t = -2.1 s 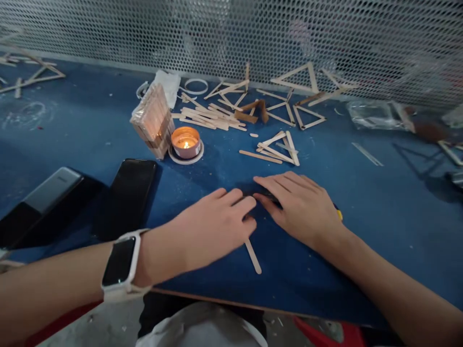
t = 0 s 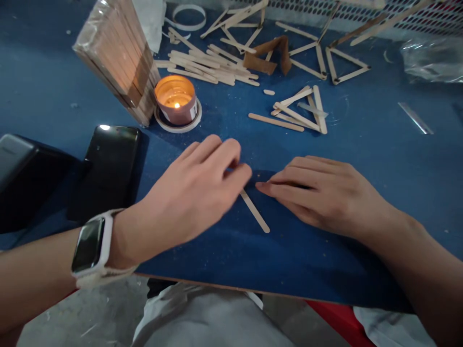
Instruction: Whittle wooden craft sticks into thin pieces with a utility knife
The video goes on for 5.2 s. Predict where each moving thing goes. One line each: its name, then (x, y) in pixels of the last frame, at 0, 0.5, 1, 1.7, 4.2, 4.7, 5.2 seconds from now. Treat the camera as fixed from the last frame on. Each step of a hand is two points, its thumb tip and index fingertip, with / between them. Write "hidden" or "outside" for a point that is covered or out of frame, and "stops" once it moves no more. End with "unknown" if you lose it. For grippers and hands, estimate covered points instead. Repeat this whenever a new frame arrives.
wooden craft stick: (251, 205) (247, 195) (250, 206) (249, 203) (250, 213) stops
yellow utility knife: (300, 188) (301, 186) (307, 186) (307, 185) (317, 194) stops
left hand: (235, 179)/(239, 183) (271, 283)/(272, 230) (280, 309)/(287, 291) (263, 294)/(291, 255) unknown
right hand: (274, 191)/(258, 191) (274, 186)/(258, 182) (276, 179)/(268, 176) (277, 183)/(267, 181) (298, 194)/(276, 208) stops

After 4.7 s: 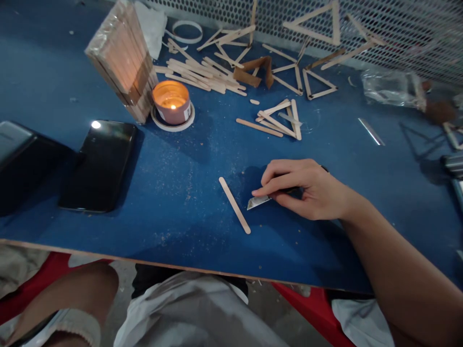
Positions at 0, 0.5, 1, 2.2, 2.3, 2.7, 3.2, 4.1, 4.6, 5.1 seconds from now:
yellow utility knife: (289, 188) (290, 188) (291, 189) (299, 256) (293, 268) (298, 238) (278, 192) (275, 186) (284, 183) (282, 182)
right hand: (273, 190)/(256, 199) (273, 191)/(255, 199) (273, 186)/(255, 191) (279, 267)/(280, 285) (277, 278)/(284, 295) (276, 237)/(282, 253) (263, 194)/(246, 193) (262, 192)/(242, 185) (261, 211)/(235, 206) (263, 213)/(242, 205)

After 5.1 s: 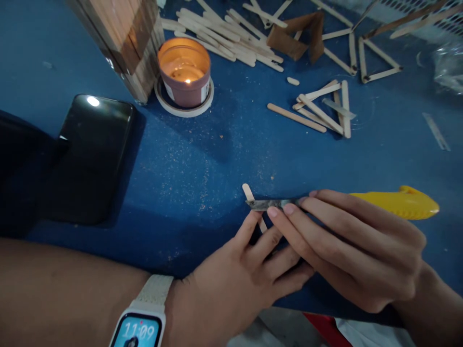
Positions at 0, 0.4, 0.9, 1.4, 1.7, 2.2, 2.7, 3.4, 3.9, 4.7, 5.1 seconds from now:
wooden craft stick: (261, 221) (260, 220) (260, 221) (261, 220) (261, 220) (260, 220) (259, 218) (261, 219) (261, 218) (266, 222) (269, 202)
yellow utility knife: (344, 204) (328, 202) (337, 206) (339, 207) (345, 210) (346, 210) (332, 205) (360, 207) (356, 208) (324, 200) (337, 185)
left hand: (286, 285)/(315, 260) (286, 284)/(318, 261) (285, 286)/(314, 263) (284, 280)/(315, 260) (286, 283)/(314, 264) (283, 282)/(313, 261) (290, 285)/(317, 264) (288, 286)/(321, 260) (286, 284)/(320, 261) (292, 302)/(289, 258) (289, 315)/(289, 240)
right hand: (308, 245)/(272, 224) (312, 252)/(273, 228) (319, 259)/(277, 234) (316, 254)/(275, 233) (310, 256)/(275, 235) (311, 254)/(275, 236) (303, 212)/(279, 205) (311, 235)/(271, 210) (308, 229)/(274, 209) (304, 208)/(285, 182) (308, 188)/(284, 174)

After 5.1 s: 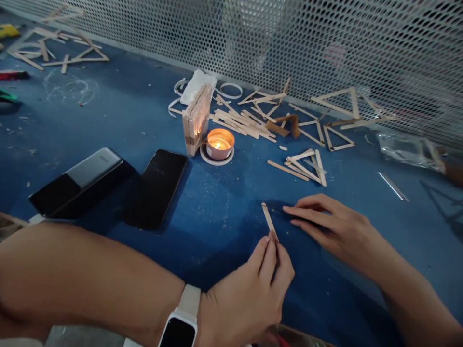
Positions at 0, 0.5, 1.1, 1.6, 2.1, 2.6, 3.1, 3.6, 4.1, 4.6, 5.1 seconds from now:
wooden craft stick: (272, 228) (268, 226) (265, 227) stops
yellow utility knife: (315, 218) (325, 215) (303, 209) (304, 214) (302, 215) (300, 217) (302, 221) (303, 221) (305, 221) stops
left hand: (293, 331)/(288, 260) (285, 344)/(285, 259) (280, 292)/(288, 250) (281, 290)/(289, 251) (281, 285)/(285, 250) (278, 280)/(286, 248) (278, 276)/(285, 247) (277, 272)/(285, 248) (280, 277)/(285, 249) stops
right hand: (298, 220)/(281, 208) (314, 218)/(297, 206) (309, 216)/(292, 195) (302, 219)/(291, 210) (289, 218)/(277, 210) (282, 220)/(270, 214) (285, 221)/(271, 216) (271, 220)/(259, 212) (277, 220)/(261, 215) (280, 217)/(265, 213) (276, 219)/(263, 214)

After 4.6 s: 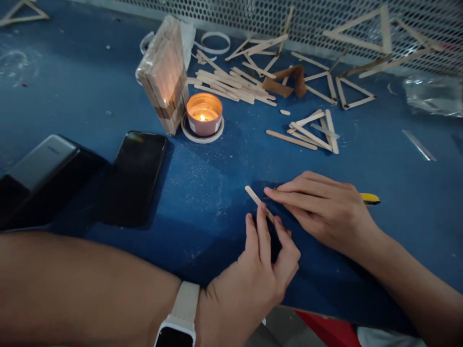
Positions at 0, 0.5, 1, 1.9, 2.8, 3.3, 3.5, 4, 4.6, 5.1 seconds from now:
right hand: (283, 196)/(265, 194) (279, 199)/(263, 195) (284, 199)/(268, 195) (282, 197)/(263, 196) (284, 198)/(266, 196) (277, 197)/(262, 195) (282, 195)/(266, 196) (279, 198)/(263, 195) (274, 201)/(256, 198) (270, 201)/(253, 198)

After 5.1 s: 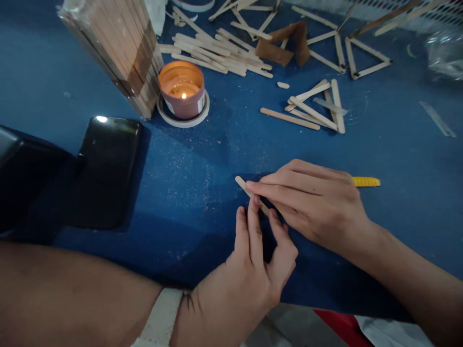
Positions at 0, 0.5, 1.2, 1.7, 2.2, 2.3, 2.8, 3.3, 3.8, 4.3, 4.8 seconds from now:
left hand: (276, 251)/(285, 222) (278, 250)/(285, 222) (279, 251)/(284, 223) (276, 252)/(284, 222) (276, 248)/(285, 222) (276, 245)/(285, 221) (277, 248)/(286, 222) (277, 248)/(286, 221) (278, 250)/(286, 222) (278, 253)/(287, 223) (282, 259)/(287, 225)
right hand: (263, 191)/(243, 188) (275, 185)/(253, 190) (276, 186)/(259, 188) (275, 188)/(259, 186) (274, 187)/(260, 185) (274, 186)/(258, 186) (273, 186)/(253, 189) (275, 185)/(255, 189) (273, 188)/(254, 188) (269, 188)/(248, 190) (275, 186)/(256, 187)

